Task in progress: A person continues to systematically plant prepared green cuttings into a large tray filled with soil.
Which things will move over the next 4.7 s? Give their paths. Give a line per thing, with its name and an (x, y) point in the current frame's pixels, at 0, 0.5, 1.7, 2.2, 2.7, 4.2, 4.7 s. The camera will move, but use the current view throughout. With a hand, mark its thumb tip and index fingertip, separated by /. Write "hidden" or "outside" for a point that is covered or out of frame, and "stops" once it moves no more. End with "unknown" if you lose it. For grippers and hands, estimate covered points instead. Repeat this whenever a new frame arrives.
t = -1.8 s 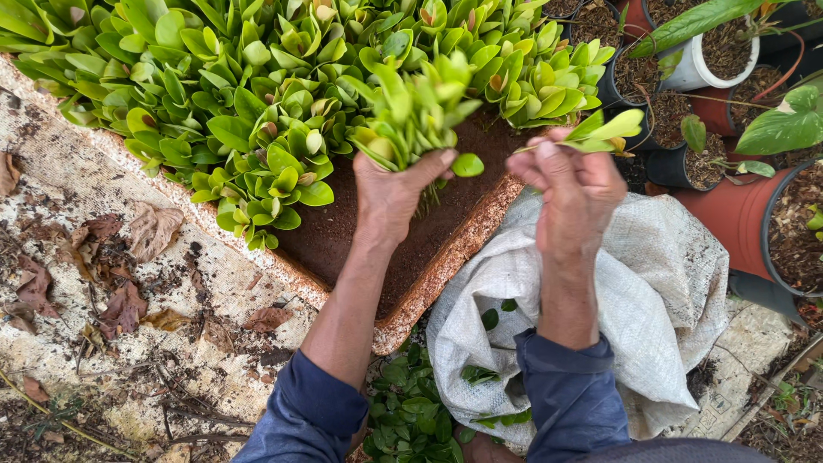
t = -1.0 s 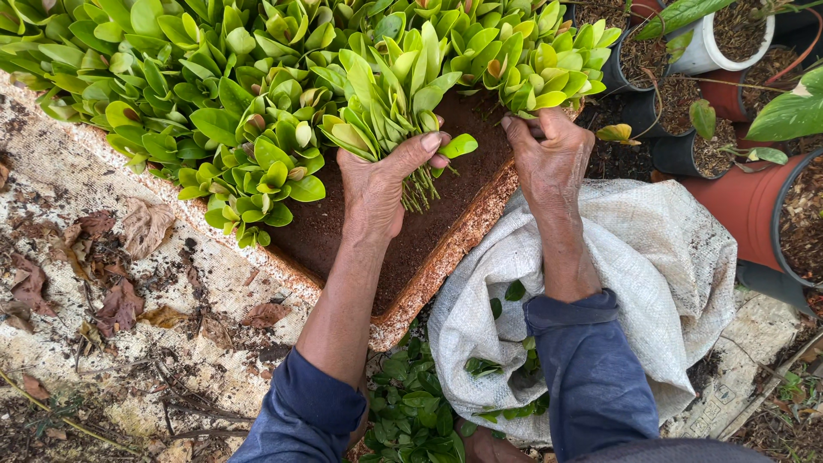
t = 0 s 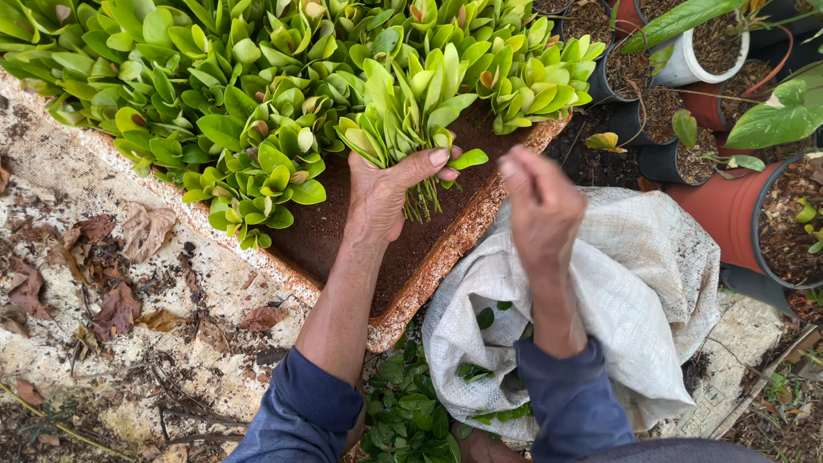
bunch of green cuttings: (404, 116) (393, 115) (400, 118) (420, 123) (408, 126) (402, 120) (405, 120)
green leafy cutting: hidden (590, 139) (536, 111) hidden hidden hidden hidden
green leafy cutting: hidden hidden hidden (461, 132) (452, 137) (581, 119) (571, 116)
left hand: (453, 155)/(441, 129) (440, 155)/(413, 111) (445, 156)/(429, 123) (462, 164)/(449, 127) (452, 158)/(436, 123) (445, 152)/(427, 120) (446, 151)/(428, 119)
right hand: (516, 161)/(516, 150) (540, 152)/(539, 142) (500, 141)/(507, 135) (440, 187)/(447, 168) (464, 177)/(464, 170) (542, 133)/(559, 120) (524, 118)/(538, 111)

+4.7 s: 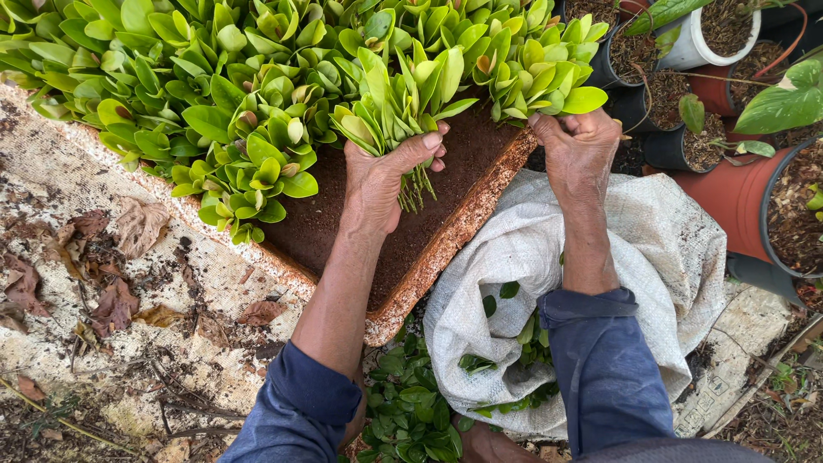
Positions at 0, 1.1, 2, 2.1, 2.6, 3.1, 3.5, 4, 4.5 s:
bunch of green cuttings: (399, 109) (401, 109) (399, 109) (398, 108) (408, 116) (406, 121) (416, 119) (382, 106) (384, 106)
green leafy cutting: (571, 103) (555, 111) (546, 109) (545, 110) (555, 127) (555, 127) (555, 127) hidden hidden
green leafy cutting: hidden hidden hidden hidden hidden (454, 161) (455, 166) (555, 119) (548, 113)
left hand: (441, 141)/(422, 108) (442, 142)/(430, 118) (440, 145)/(428, 120) (439, 145)/(427, 120) (453, 151)/(439, 119) (460, 150)/(443, 113) (462, 154)/(446, 111) (427, 137)/(416, 116) (428, 136)/(420, 115)
right hand: (523, 105)/(537, 98) (531, 113)/(551, 100) (529, 114)/(542, 103) (529, 121)/(543, 108) (487, 176)/(491, 161) (467, 191)/(474, 182) (447, 192)/(448, 183) (537, 132)/(546, 130) (526, 122)/(533, 122)

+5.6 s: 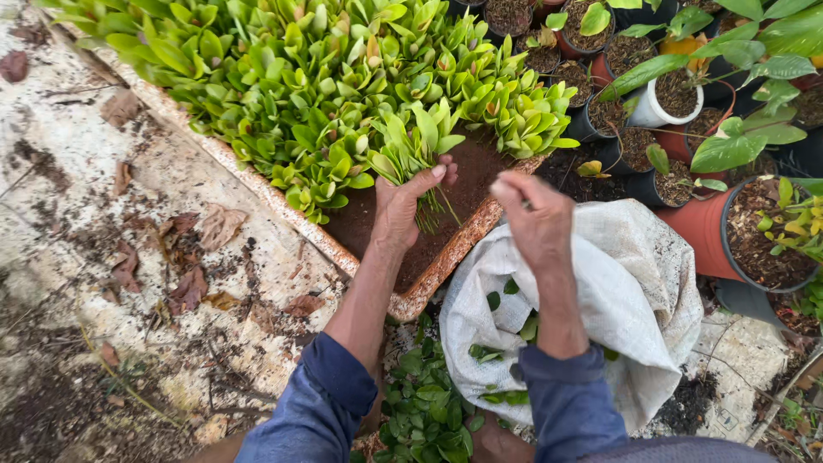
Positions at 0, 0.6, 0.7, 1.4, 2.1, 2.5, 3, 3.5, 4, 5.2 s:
bunch of green cuttings: (411, 149) (338, 196) (338, 206) (310, 232) (304, 235) (306, 233) (318, 227) (330, 233) (337, 231) (337, 231)
green leafy cutting: hidden (370, 228) (377, 235) (473, 56) (457, 66) (456, 65) hidden hidden hidden hidden
green leafy cutting: hidden hidden hidden hidden hidden hidden (366, 221) (413, 200) (505, 112) (490, 70)
left hand: (447, 171)/(431, 145) (363, 216)/(346, 199) (366, 226)/(348, 208) (344, 254)/(308, 209) (340, 257)/(304, 214) (340, 258)/(304, 215) (353, 253)/(350, 234) (375, 249)/(363, 231) (375, 244)/(371, 236) (374, 249)/(370, 241)
right hand: (501, 185)/(498, 174) (392, 245)/(386, 239) (403, 244)/(397, 248) (453, 75)/(471, 90) (460, 74)/(455, 75) (448, 86)/(450, 78) (377, 226)/(378, 226) (394, 224)/(396, 221) (470, 123)/(480, 110) (457, 97)/(464, 102)

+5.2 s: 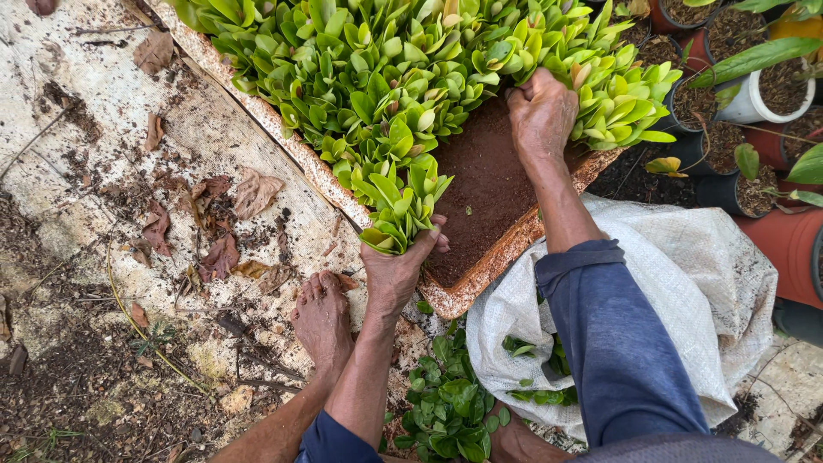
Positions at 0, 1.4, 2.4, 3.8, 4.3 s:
bunch of green cuttings: (403, 208) (419, 210) (416, 213) stops
green leafy cutting: hidden (445, 215) (567, 66) hidden hidden
green leafy cutting: hidden hidden hidden (448, 224) (570, 120)
left hand: (437, 226)/(432, 220) (448, 237)/(431, 205) (445, 232)/(432, 210) (456, 237)/(439, 208) (453, 239)/(437, 205)
right hand: (515, 93)/(522, 98) (436, 229)/(439, 222) (544, 85)/(544, 91) (440, 244)/(453, 211) (543, 138)/(551, 123)

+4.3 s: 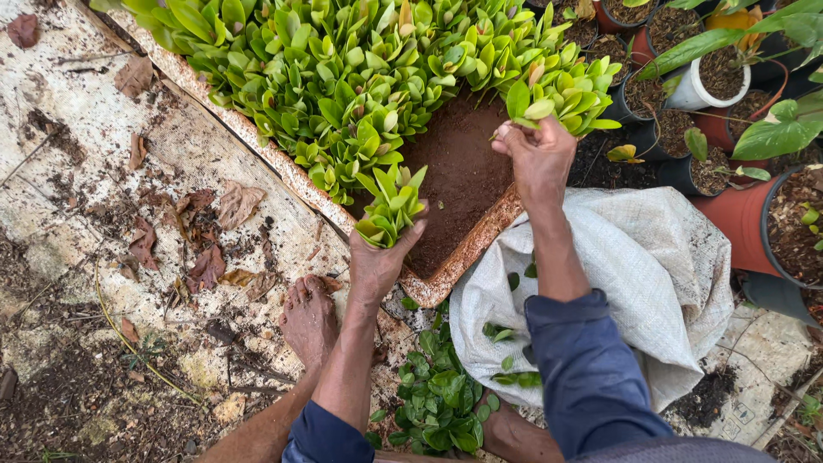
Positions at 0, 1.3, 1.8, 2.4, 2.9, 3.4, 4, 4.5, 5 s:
green leafy cutting: hidden (593, 137) (569, 136) (562, 138) (561, 133) (559, 136) hidden hidden hidden
green leafy cutting: hidden hidden hidden hidden hidden hidden (451, 195) (528, 98) (520, 82)
left hand: (425, 225)/(409, 194) (427, 227)/(408, 196) (426, 226)/(406, 196) (427, 228)/(409, 199) (425, 226)/(406, 195) (421, 225)/(410, 201) (417, 226)/(411, 214) (423, 222)/(415, 204) (423, 224)/(415, 204)
right hand: (504, 128)/(510, 114) (564, 145)/(576, 135) (556, 140)/(562, 130) (548, 149)/(553, 142) (546, 144)/(556, 135) (546, 157)/(569, 128) (433, 210)/(429, 198) (509, 107)/(512, 93) (495, 92)/(516, 72)

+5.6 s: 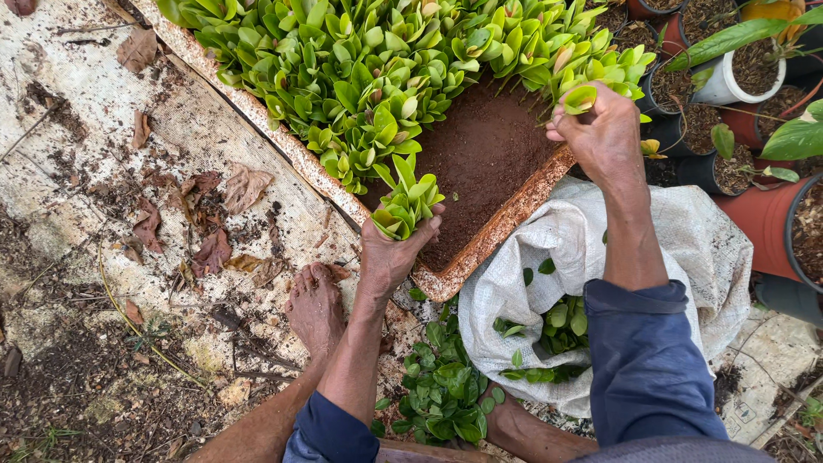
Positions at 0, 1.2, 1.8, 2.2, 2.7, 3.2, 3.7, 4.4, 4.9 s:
bunch of green cuttings: (406, 203) (404, 203) (378, 193) (390, 194) (386, 197) (375, 199) stops
green leafy cutting: (577, 100) (571, 122) hidden hidden hidden hidden hidden hidden hidden
green leafy cutting: hidden hidden hidden (420, 194) (531, 153) (570, 110) (569, 113) (558, 120) hidden
left hand: (439, 220)/(430, 195) (441, 220)/(430, 202) (408, 199)/(400, 174) (435, 214)/(418, 181) (433, 216)/(416, 186) (421, 216)/(406, 193) (420, 216)/(402, 192) (415, 216)/(402, 196) (412, 208)/(408, 186)
right hand: (554, 112)/(557, 108) (561, 129)/(569, 125) (527, 168)/(528, 158) (434, 225)/(437, 218) (519, 166)/(519, 155) (555, 117)/(562, 112) (557, 122)/(562, 117) (547, 127)/(556, 123) (445, 221)/(446, 206)

